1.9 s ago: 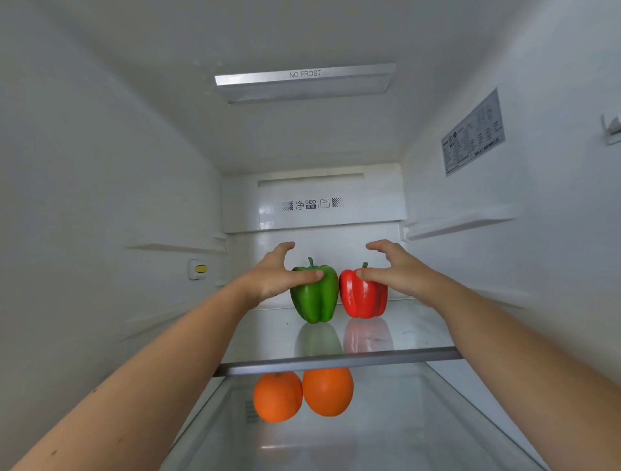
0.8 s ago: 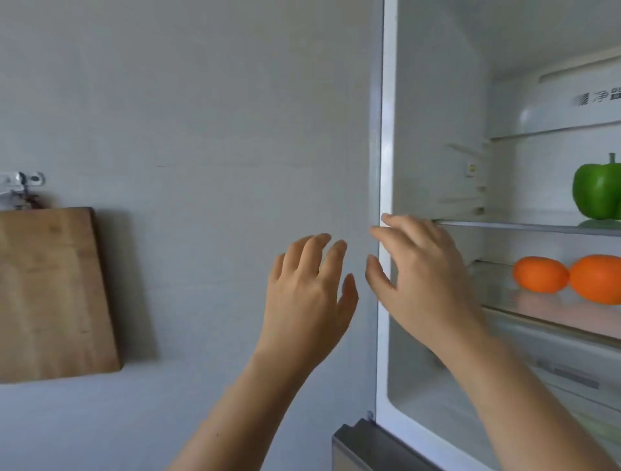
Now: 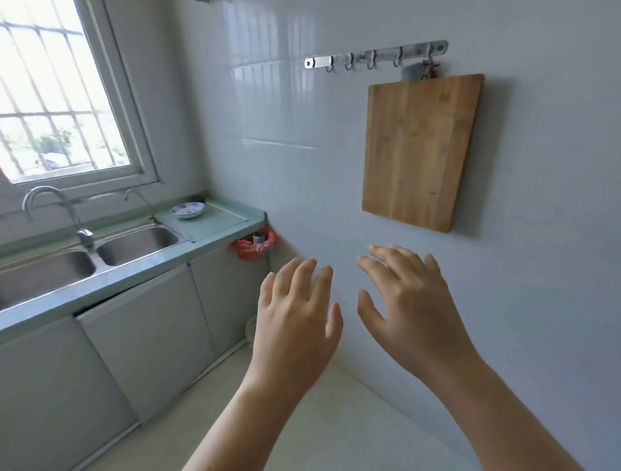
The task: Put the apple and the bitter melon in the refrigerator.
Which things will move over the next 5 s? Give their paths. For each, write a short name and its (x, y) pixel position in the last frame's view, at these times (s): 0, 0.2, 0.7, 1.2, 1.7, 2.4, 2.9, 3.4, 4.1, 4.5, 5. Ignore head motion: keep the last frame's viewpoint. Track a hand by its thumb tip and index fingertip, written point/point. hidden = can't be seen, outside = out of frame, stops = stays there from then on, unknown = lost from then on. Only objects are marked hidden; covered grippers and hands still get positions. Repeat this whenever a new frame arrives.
left hand: (332, 301)/(322, 273) (284, 287)/(275, 265) (209, 244)/(199, 232) (54, 269)/(41, 263) outside outside outside outside outside outside outside
right hand: (365, 287)/(362, 263) (305, 267)/(304, 248) (217, 226)/(217, 216) (74, 251)/(77, 244) outside outside outside outside outside outside outside

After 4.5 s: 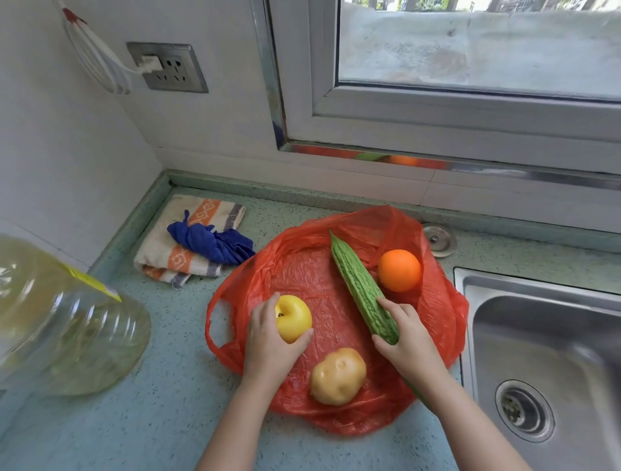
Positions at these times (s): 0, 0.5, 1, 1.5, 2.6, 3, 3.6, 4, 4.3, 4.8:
yellow apple: (289, 319) (348, 355) outside hidden hidden hidden hidden hidden hidden hidden
green bitter melon: (365, 288) (442, 347) outside hidden hidden hidden hidden hidden hidden hidden
left hand: (312, 328)/(279, 288) (381, 378)/(337, 305) outside/(568, 459) unknown
right hand: (373, 334)/(376, 293) (432, 374)/(450, 319) outside unknown

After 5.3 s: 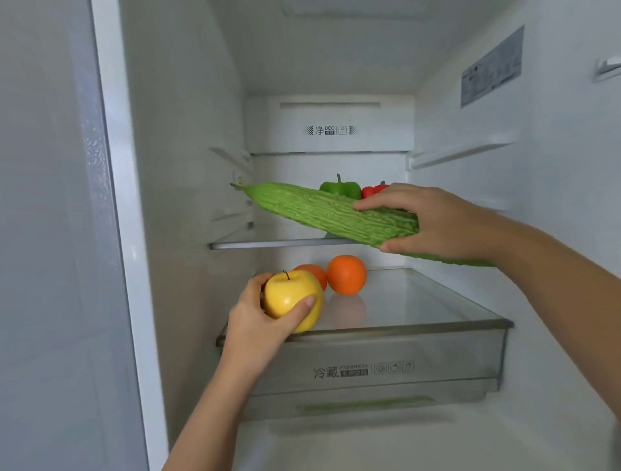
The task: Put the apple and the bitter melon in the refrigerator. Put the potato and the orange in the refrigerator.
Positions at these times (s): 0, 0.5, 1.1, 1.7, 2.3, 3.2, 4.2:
yellow apple: (293, 300) (301, 293) (302, 288) (301, 290) (310, 289) hidden hidden
green bitter melon: (364, 223) (351, 213) (353, 216) (361, 216) (375, 219) hidden hidden
left hand: (311, 301)/(282, 271) (321, 296)/(296, 269) (312, 293)/(295, 265) (314, 296)/(284, 260) (301, 320)/(288, 289) outside unknown
right hand: (377, 246)/(348, 201) (368, 228)/(341, 197) (362, 225)/(343, 199) (365, 217)/(352, 193) (331, 263)/(323, 240) outside unknown

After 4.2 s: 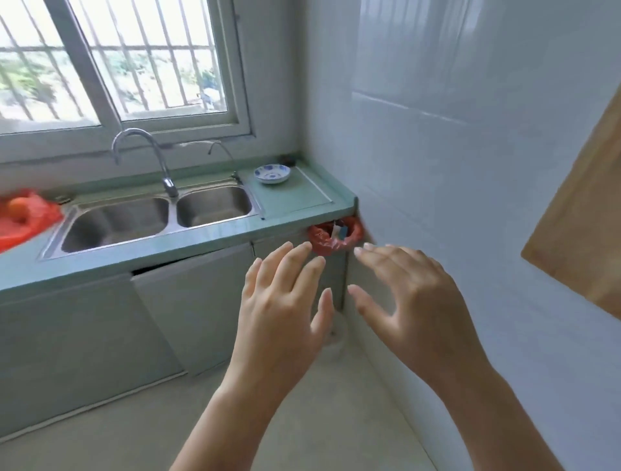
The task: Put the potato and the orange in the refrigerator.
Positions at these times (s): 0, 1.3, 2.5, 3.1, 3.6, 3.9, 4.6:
orange: (18, 208) (18, 208) (18, 208) (19, 205) (28, 217) (19, 219) (5, 188)
left hand: (325, 287)/(317, 262) outside outside outside outside outside outside
right hand: (354, 281)/(358, 251) outside outside outside/(5, 193) (5, 208)/(21, 199) outside/(11, 202) outside

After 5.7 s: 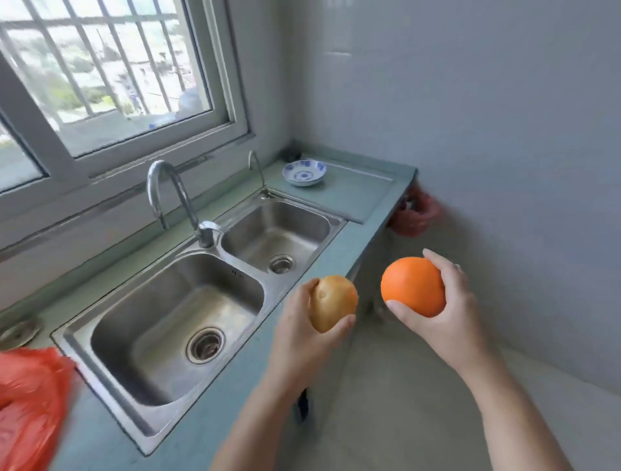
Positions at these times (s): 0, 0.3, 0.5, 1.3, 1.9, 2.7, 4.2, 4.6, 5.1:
potato: (333, 303) (532, 310) outside outside hidden hidden hidden hidden hidden
orange: (413, 287) outside outside outside hidden hidden hidden hidden hidden
left hand: (354, 316)/(325, 275) (568, 333)/(533, 275) outside outside unknown
right hand: (388, 305)/(421, 248) (616, 338)/outside outside outside unknown

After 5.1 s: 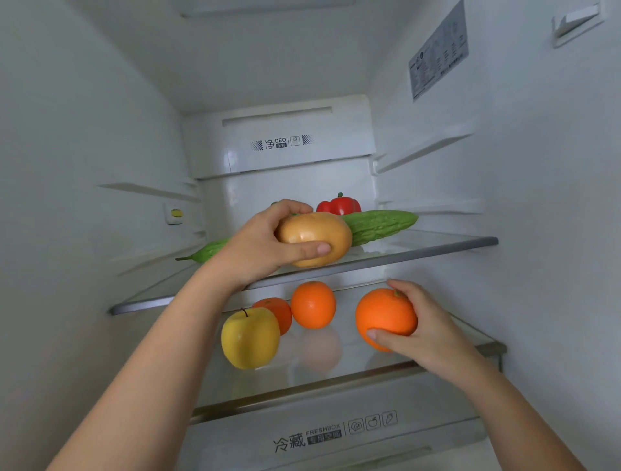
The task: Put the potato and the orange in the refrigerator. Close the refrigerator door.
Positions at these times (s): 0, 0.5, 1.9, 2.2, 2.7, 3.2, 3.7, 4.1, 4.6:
orange: (386, 319) (367, 312) (356, 317) stops
left hand: (335, 250)/(320, 212) (326, 255)/(321, 200) (276, 289)/(268, 259) (279, 412)/(274, 369) outside unknown
right hand: (368, 332)/(383, 277) (355, 318)/(361, 278) (352, 320)/(357, 285) (338, 397)/(349, 345) outside unknown

